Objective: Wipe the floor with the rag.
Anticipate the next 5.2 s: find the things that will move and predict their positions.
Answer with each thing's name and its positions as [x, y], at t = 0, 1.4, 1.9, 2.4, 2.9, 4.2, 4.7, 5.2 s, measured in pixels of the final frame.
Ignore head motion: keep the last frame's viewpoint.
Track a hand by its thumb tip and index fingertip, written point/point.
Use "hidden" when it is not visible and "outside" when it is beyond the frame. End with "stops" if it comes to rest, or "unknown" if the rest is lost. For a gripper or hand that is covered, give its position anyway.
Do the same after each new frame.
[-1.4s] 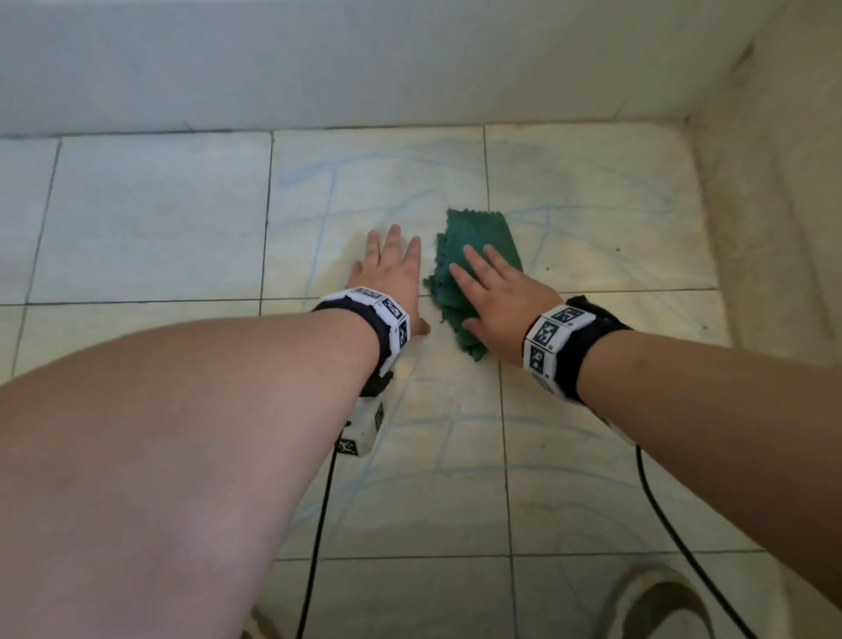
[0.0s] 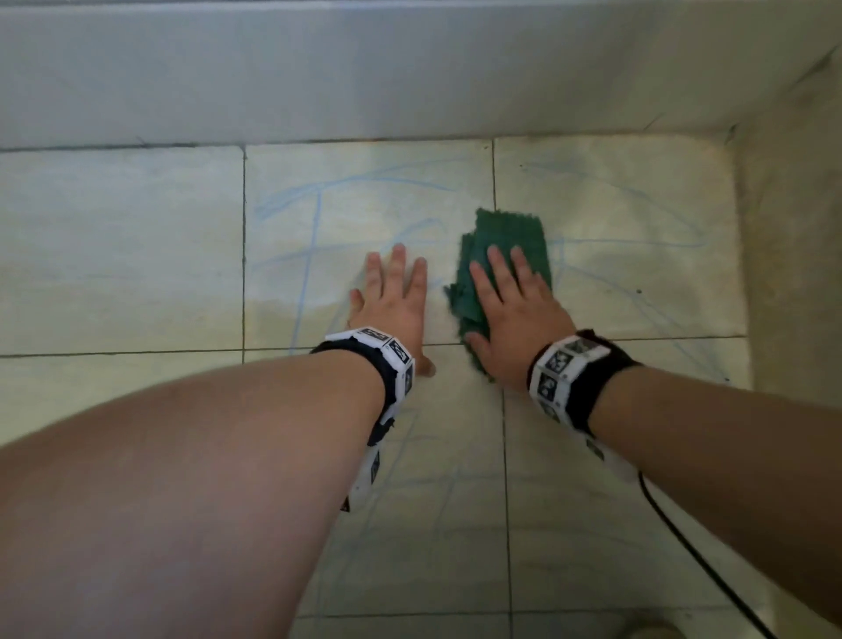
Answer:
green rag: [500, 283] [524, 307] [518, 255] [501, 286] [602, 210] [650, 233] [535, 275] [556, 249]
right hand: [463, 331]/[478, 257] [506, 388]/[494, 287] [506, 266]/[514, 192] [498, 329]/[489, 250] [569, 240]/[609, 176] [607, 254]/[665, 199] [498, 318]/[537, 241] [531, 269]/[553, 215]

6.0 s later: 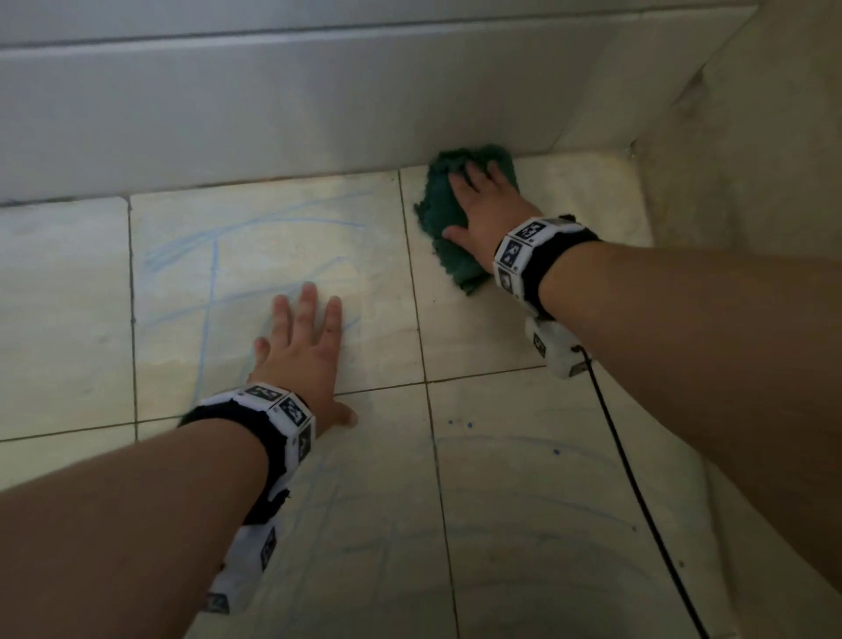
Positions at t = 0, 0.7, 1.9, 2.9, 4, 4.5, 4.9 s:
green rag: [467, 213] [533, 302] [453, 368] [445, 519] [548, 402] [477, 524] [601, 411]
left hand: [356, 416]/[330, 298] [355, 418]/[332, 297] [388, 430]/[376, 313] [385, 483]/[370, 375] [401, 523]/[400, 412] [415, 503]/[411, 405] [430, 516]/[417, 404]
right hand: [442, 229]/[454, 169] [502, 322]/[528, 262] [431, 405]/[439, 336] [424, 568]/[417, 488] [518, 431]/[539, 368] [456, 581]/[448, 498] [558, 432]/[593, 376]

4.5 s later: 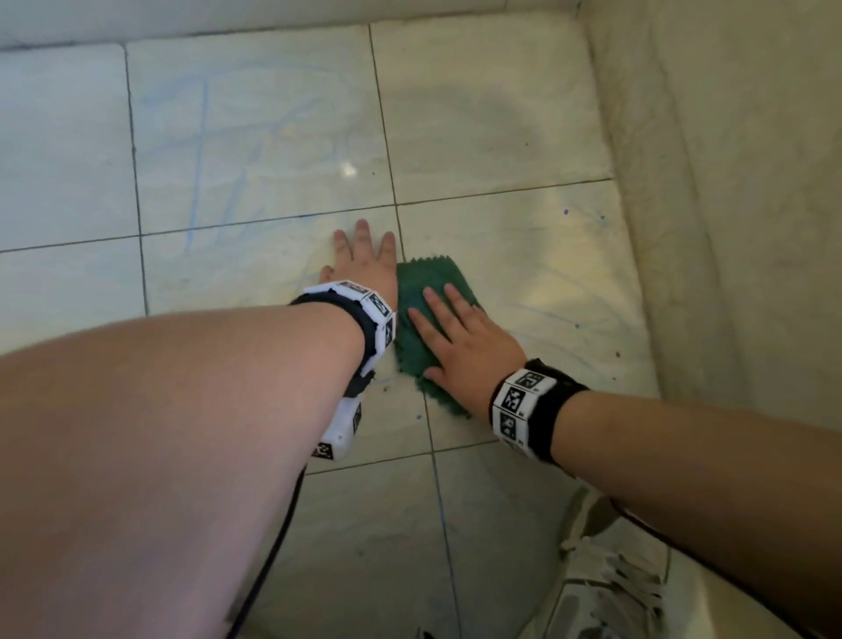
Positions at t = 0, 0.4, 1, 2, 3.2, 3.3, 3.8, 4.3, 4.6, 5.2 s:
green rag: [441, 325] [548, 231] [567, 197] [465, 218] [571, 297] [599, 300] [506, 287] [603, 357] [447, 352] [550, 353]
left hand: [387, 315]/[382, 230] [401, 325]/[388, 228] [407, 324]/[392, 225] [406, 320]/[394, 225] [403, 324]/[392, 228] [405, 328]/[397, 232] [413, 342]/[408, 245] [412, 342]/[411, 243] [404, 330]/[408, 246] [409, 344]/[407, 249]
right hand: [423, 372]/[415, 306] [512, 254]/[542, 204] [536, 216]/[563, 167] [440, 249]/[457, 192] [534, 312]/[572, 269] [567, 306]/[610, 272] [475, 312]/[502, 257] [558, 363]/[608, 325] [413, 393]/[435, 329] [505, 374]/[549, 323]

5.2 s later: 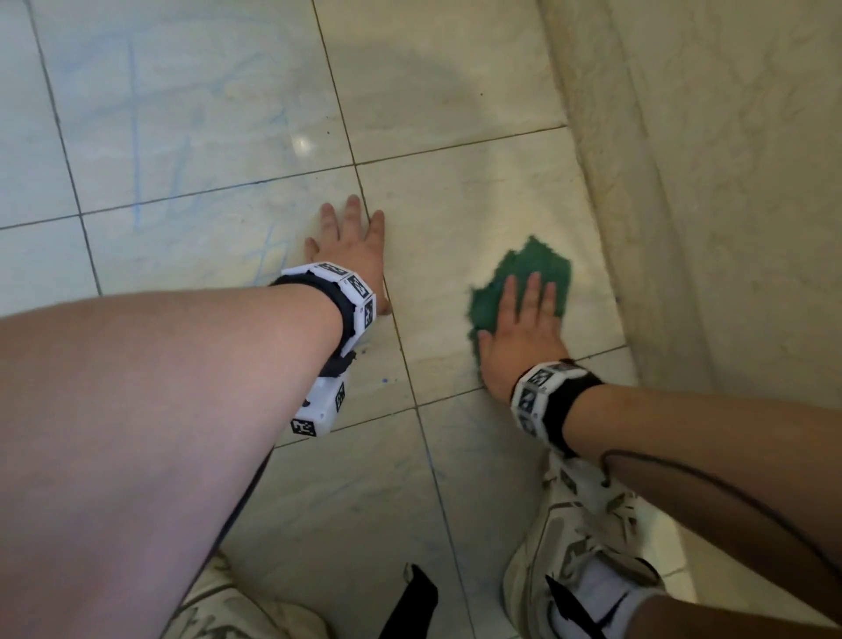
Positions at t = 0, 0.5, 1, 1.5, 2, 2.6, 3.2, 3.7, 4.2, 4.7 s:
green rag: [520, 303] [394, 274] [387, 315] [151, 364] [288, 381] [310, 378] [118, 405] [353, 323] [141, 311] [342, 257]
left hand: [384, 307]/[373, 212] [367, 279]/[364, 195] [414, 356]/[406, 280] [193, 403]/[157, 320] [317, 423]/[298, 340] [358, 399]/[294, 338] [158, 455]/[133, 362] [372, 368]/[369, 294] [194, 346]/[137, 260] [372, 309]/[363, 222]
right hand: [480, 327]/[517, 275] [386, 287]/[377, 230] [416, 252]/[404, 203] [342, 313]/[340, 228] [349, 306]/[342, 226] [338, 307]/[330, 230] [334, 314]/[327, 236] [368, 269]/[371, 205] [362, 293]/[371, 203] [370, 294]/[372, 199]

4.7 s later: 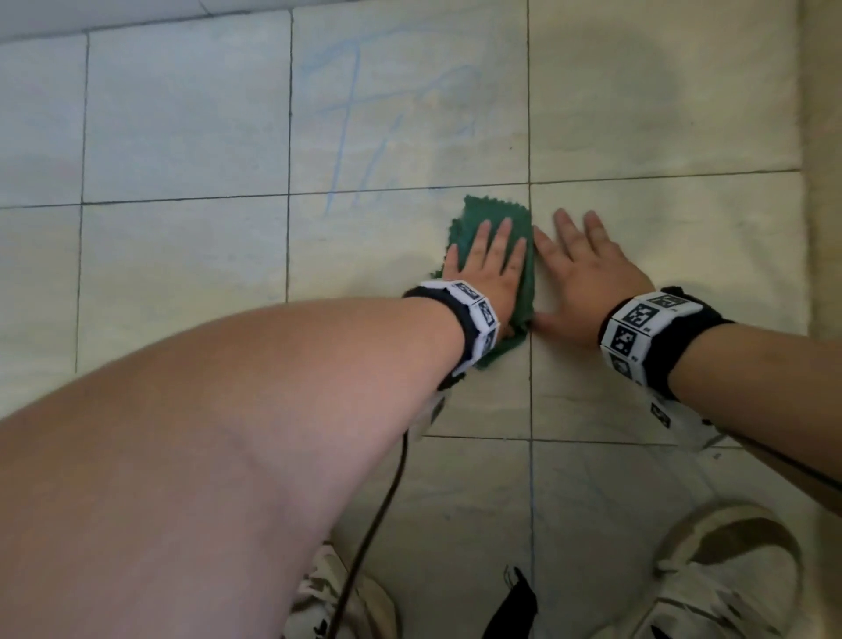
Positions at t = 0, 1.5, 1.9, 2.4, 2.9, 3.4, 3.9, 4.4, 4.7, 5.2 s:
green rag: [489, 270] [504, 249] [417, 233] [363, 229] [470, 204] [338, 175] [356, 157] [445, 143] [312, 126] [458, 110]
left hand: [506, 327]/[519, 240] [514, 306]/[524, 212] [451, 278]/[436, 189] [388, 242]/[363, 182] [492, 244]/[492, 171] [367, 196]/[343, 132] [384, 174]/[363, 107] [477, 173]/[471, 104] [344, 137]/[309, 80] [474, 146]/[489, 76]
right hand: [512, 315]/[537, 220] [521, 323]/[544, 210] [522, 327]/[540, 211] [520, 326]/[538, 209] [496, 295]/[518, 172] [490, 255]/[520, 131] [464, 241]/[475, 119] [468, 240]/[480, 121] [465, 240]/[478, 117] [466, 236]/[502, 113]

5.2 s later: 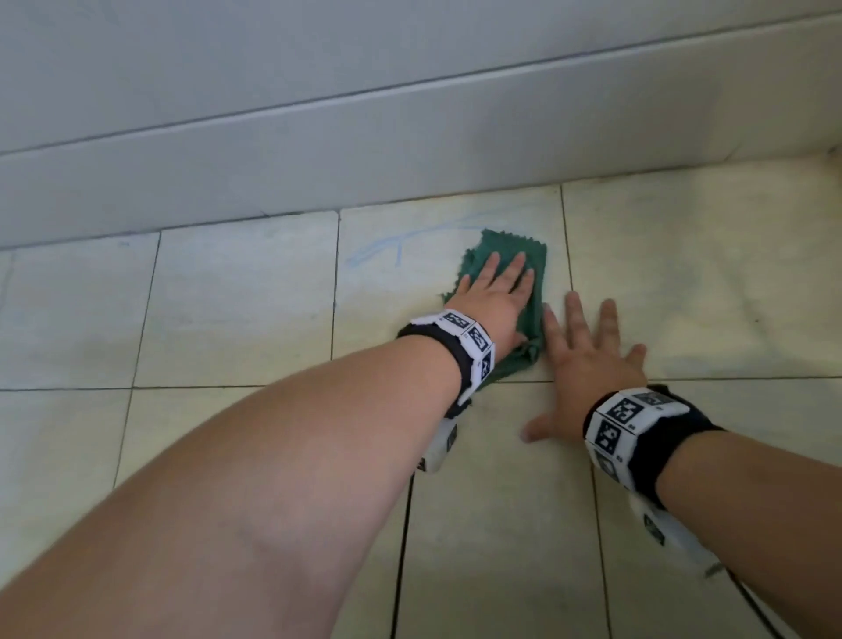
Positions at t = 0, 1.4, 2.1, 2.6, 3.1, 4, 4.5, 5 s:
green rag: [500, 300] [443, 279] [421, 318] [424, 305] [497, 254] [512, 274] [496, 308] [490, 337]
left hand: [519, 336]/[530, 269] [478, 296]/[457, 236] [454, 338]/[431, 276] [455, 316]/[430, 259] [526, 271]/[517, 214] [544, 291]/[525, 231] [528, 324]/[512, 264] [531, 407]/[502, 344]
right hand: [519, 442]/[547, 308] [521, 417]/[550, 282] [518, 418]/[548, 281] [523, 417]/[550, 282] [526, 418]/[549, 287] [570, 482]/[560, 349] [570, 487]/[552, 347] [570, 484]/[546, 344]

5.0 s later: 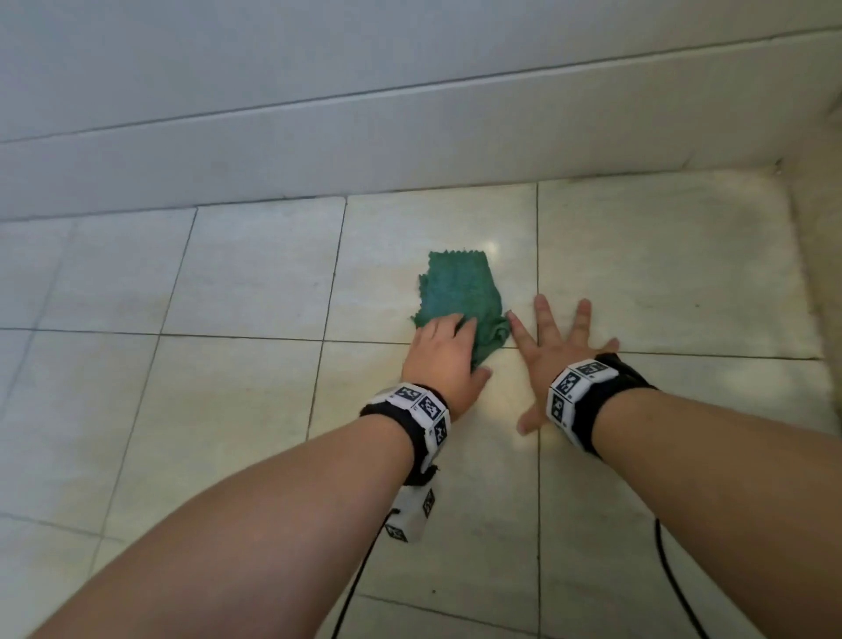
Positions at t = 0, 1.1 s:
green rag: [460, 303] [431, 358]
left hand: [490, 364]/[472, 311] [362, 332]/[361, 318]
right hand: [519, 434]/[511, 315] [454, 334]/[462, 322]

